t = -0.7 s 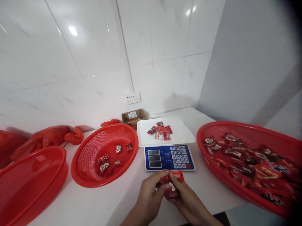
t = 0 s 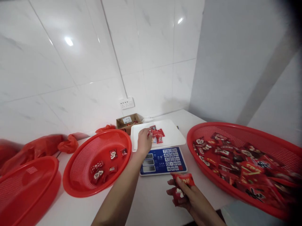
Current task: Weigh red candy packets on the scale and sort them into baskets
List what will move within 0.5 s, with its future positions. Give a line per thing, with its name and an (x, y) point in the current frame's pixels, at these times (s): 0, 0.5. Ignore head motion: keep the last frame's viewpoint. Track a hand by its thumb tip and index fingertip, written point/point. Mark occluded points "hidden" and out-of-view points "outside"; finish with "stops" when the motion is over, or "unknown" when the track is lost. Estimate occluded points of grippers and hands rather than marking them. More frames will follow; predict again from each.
bunch of red candy packets: (182, 188) (170, 203)
left hand: (151, 134)/(153, 129) (169, 190)/(170, 191)
right hand: (176, 176)/(170, 179) (158, 202)/(159, 203)

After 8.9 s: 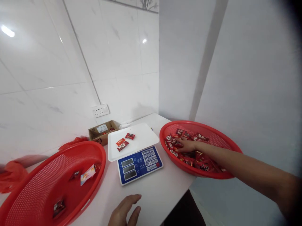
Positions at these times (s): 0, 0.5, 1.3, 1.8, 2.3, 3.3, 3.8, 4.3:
dark red candy packet: hidden hidden hidden hidden hidden (128, 168) (138, 207) (141, 211)
right hand: (178, 153)/(176, 139) (171, 149)/(170, 142) (138, 131)/(137, 127) (128, 137)/(129, 135) (131, 131)/(131, 130) (132, 171)/(125, 166) (145, 209)/(138, 197) (143, 210)/(146, 218)

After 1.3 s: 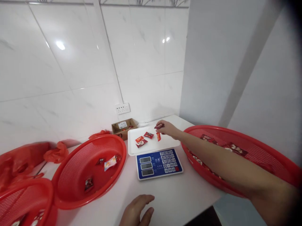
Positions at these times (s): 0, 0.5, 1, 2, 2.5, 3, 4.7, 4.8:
dark red candy packet: hidden hidden hidden (148, 163) (156, 203) (159, 207) hidden hidden
left hand: (152, 208)/(155, 199) (147, 212)/(149, 201) (149, 210)/(152, 200) (147, 201)/(150, 188) (156, 205)/(156, 206) (161, 210)/(159, 211) (117, 186)/(117, 178) (118, 186)/(118, 178)
right hand: (157, 131)/(157, 127) (148, 135)/(148, 133) (151, 129)/(151, 129) (151, 167)/(145, 161) (163, 206)/(156, 193) (161, 207)/(164, 215) unknown

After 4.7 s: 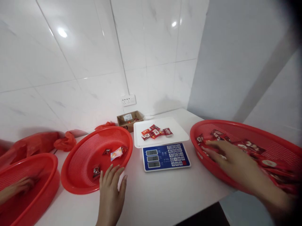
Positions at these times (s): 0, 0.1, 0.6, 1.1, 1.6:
handful of red and orange candy packets: (155, 132) (155, 132) (150, 133) (152, 132) (148, 133)

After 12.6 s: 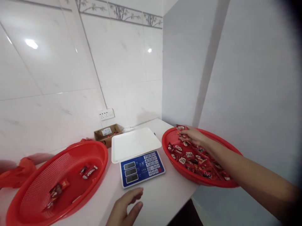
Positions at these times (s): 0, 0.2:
few dark red candy packets: (182, 131) (162, 140)
left hand: (142, 199)/(143, 185) (143, 177)/(140, 162)
right hand: (177, 132)/(176, 130) (161, 145)/(159, 141)

